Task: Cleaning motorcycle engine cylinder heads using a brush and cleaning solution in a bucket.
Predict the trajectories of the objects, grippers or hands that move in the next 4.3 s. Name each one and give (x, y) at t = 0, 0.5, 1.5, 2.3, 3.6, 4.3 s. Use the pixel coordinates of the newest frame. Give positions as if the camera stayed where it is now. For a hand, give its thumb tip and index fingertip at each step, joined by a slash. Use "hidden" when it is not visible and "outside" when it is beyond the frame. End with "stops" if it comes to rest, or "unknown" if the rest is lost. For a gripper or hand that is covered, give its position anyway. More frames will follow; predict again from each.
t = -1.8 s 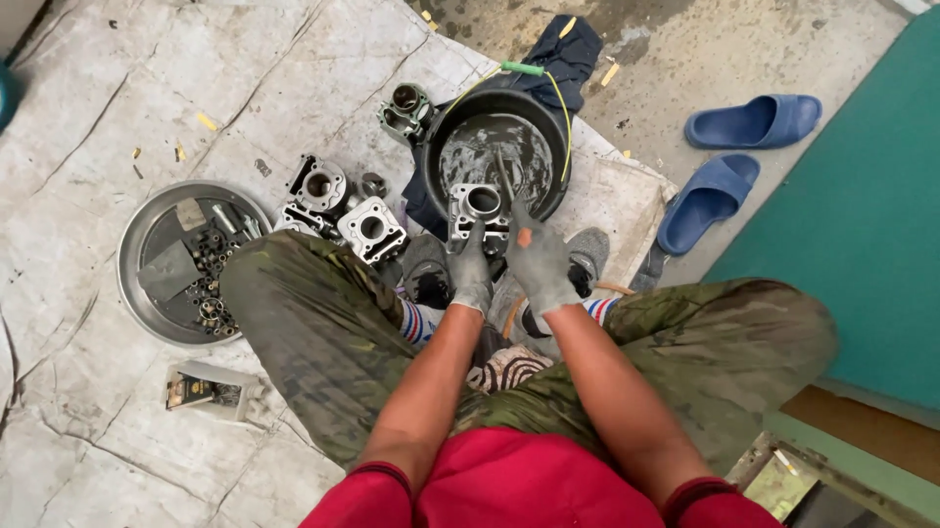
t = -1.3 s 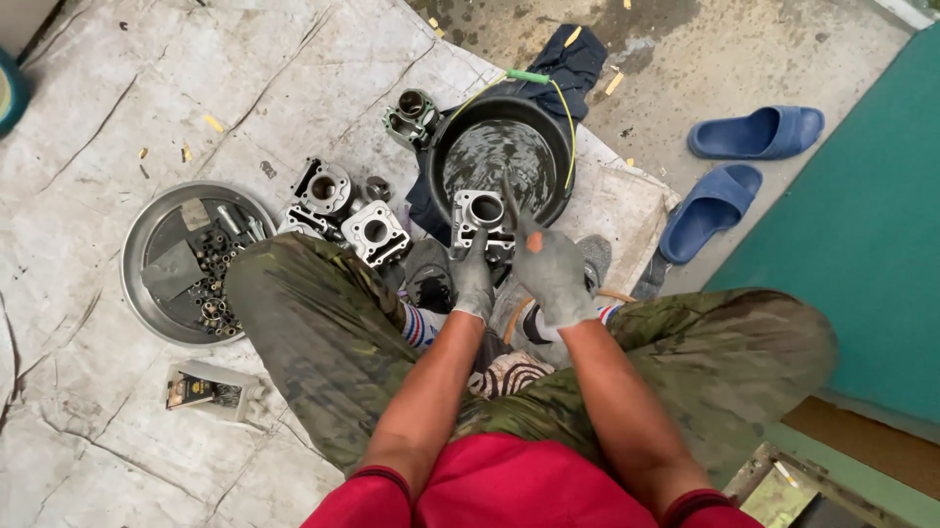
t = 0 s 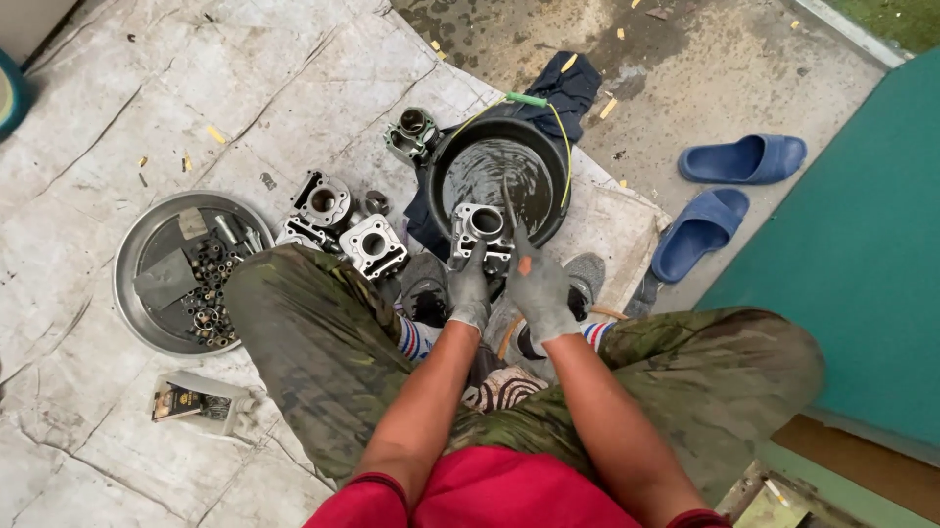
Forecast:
slim cleaning brush: (510, 205) (510, 208) (512, 209) (529, 201) (510, 222) (512, 228)
right hand: (515, 254)/(517, 226) (515, 255)/(517, 224) (513, 256)/(516, 227) (537, 221)/(540, 209) (504, 265)/(514, 245) (516, 262)/(521, 256)

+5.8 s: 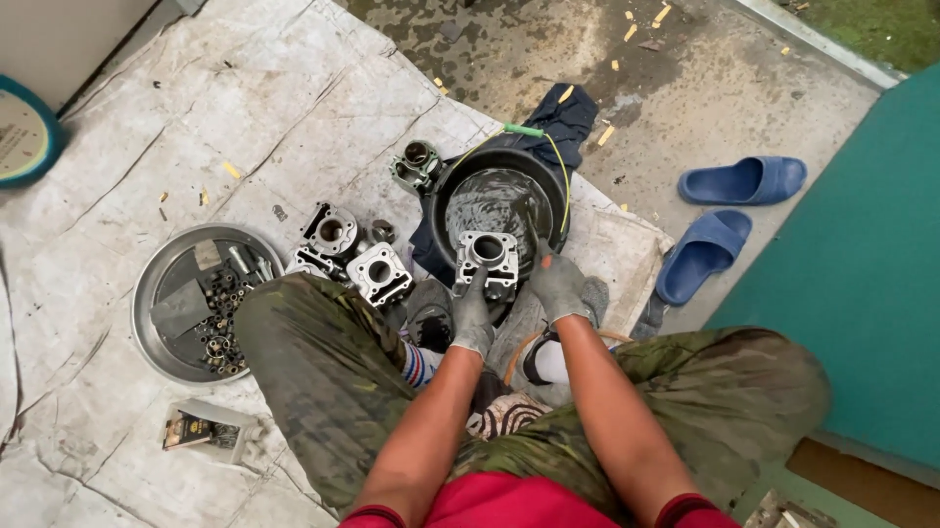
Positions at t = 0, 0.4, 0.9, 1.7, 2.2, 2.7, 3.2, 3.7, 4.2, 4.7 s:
slim cleaning brush: (532, 235) (526, 247) (514, 253) (510, 230) (510, 243) (520, 239) (517, 235) (521, 231) (511, 243) (525, 246)
right hand: (535, 258)/(542, 261) (525, 275)/(535, 259) (519, 291)/(526, 266) (512, 274)/(514, 246) (503, 283)/(511, 264) (523, 271)/(533, 255) (523, 267)/(524, 243) (540, 261)/(542, 246) (505, 282)/(508, 264) (527, 259)/(529, 245)

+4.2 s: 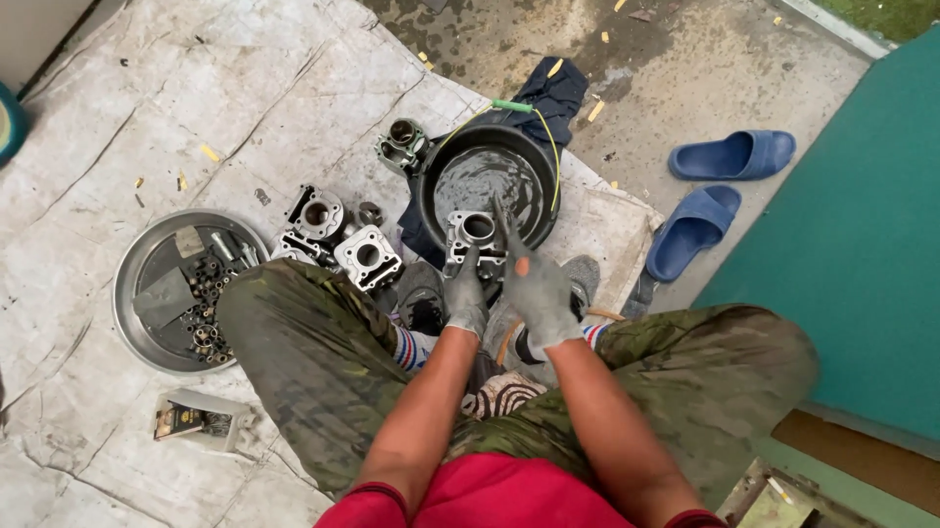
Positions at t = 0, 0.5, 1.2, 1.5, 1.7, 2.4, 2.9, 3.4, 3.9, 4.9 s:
slim cleaning brush: (502, 221) (517, 225) (504, 213) (494, 205) (496, 228) (498, 230) (496, 205) (496, 226) (522, 214) (500, 216)
right hand: (497, 261)/(500, 243) (519, 238)/(520, 224) (507, 256)/(510, 231) (498, 257)/(497, 231) (502, 259)/(502, 231) (503, 249)/(505, 225) (501, 254)/(504, 225) (504, 267)/(506, 235) (525, 233)/(528, 214) (508, 261)/(509, 234)

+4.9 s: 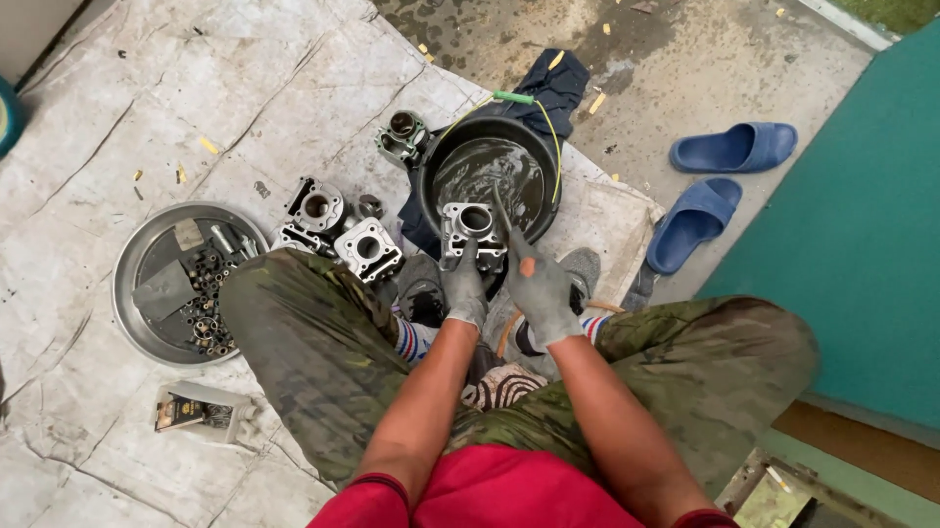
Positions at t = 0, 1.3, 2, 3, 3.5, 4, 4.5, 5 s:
slim cleaning brush: (502, 211) (498, 216) (525, 200) (503, 230) (501, 196) (507, 220) (524, 209) (526, 192)
right hand: (510, 257)/(512, 230) (505, 261)/(507, 229) (522, 221)/(534, 225) (505, 249)/(505, 220) (506, 247)/(503, 221) (505, 253)/(506, 236) (528, 233)/(536, 238) (538, 216)/(544, 207)

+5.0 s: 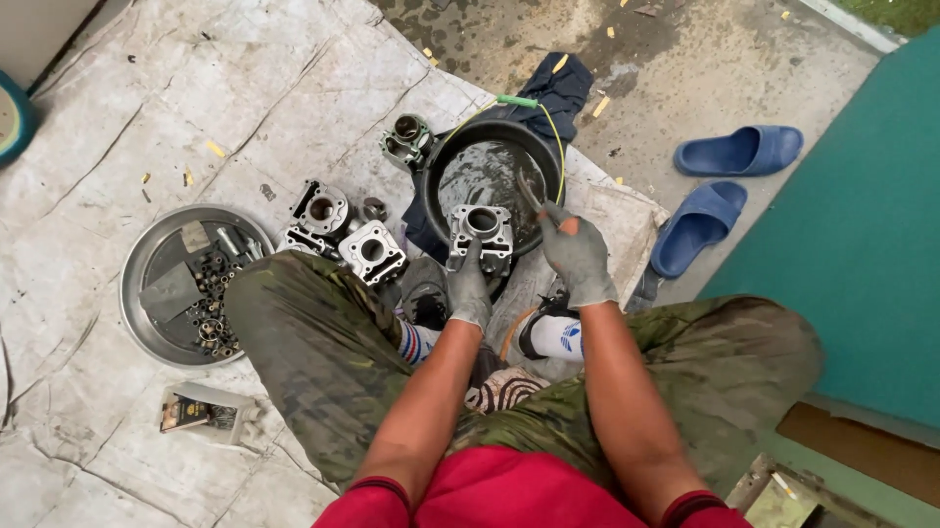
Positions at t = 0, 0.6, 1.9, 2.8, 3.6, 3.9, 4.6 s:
slim cleaning brush: (529, 194) (507, 228) (527, 199) (507, 207) (508, 222) (507, 210) (522, 211)
right hand: (541, 217)/(547, 209) (509, 266)/(514, 243) (526, 225)/(535, 208) (513, 247)/(526, 219) (513, 249)/(523, 228) (508, 247)/(519, 247) (522, 232)/(529, 233)

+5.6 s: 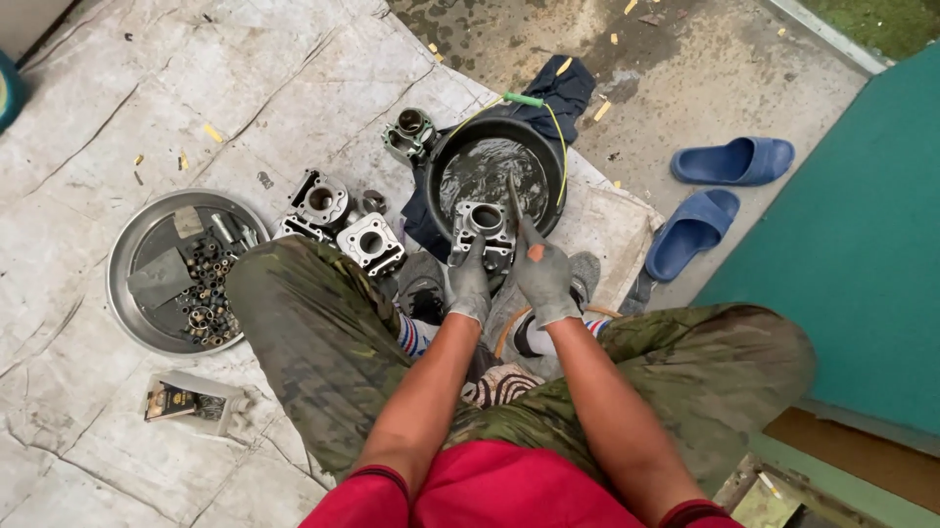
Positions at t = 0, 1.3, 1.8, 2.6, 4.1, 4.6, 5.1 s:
slim cleaning brush: (515, 204) (508, 220) (512, 193) (534, 193) (507, 216) (511, 202) (506, 208)
right hand: (517, 239)/(526, 216) (502, 261)/(510, 243) (517, 238)/(519, 210) (541, 214)/(544, 204) (510, 244)/(523, 220) (514, 230)/(517, 213) (514, 247)/(515, 219)

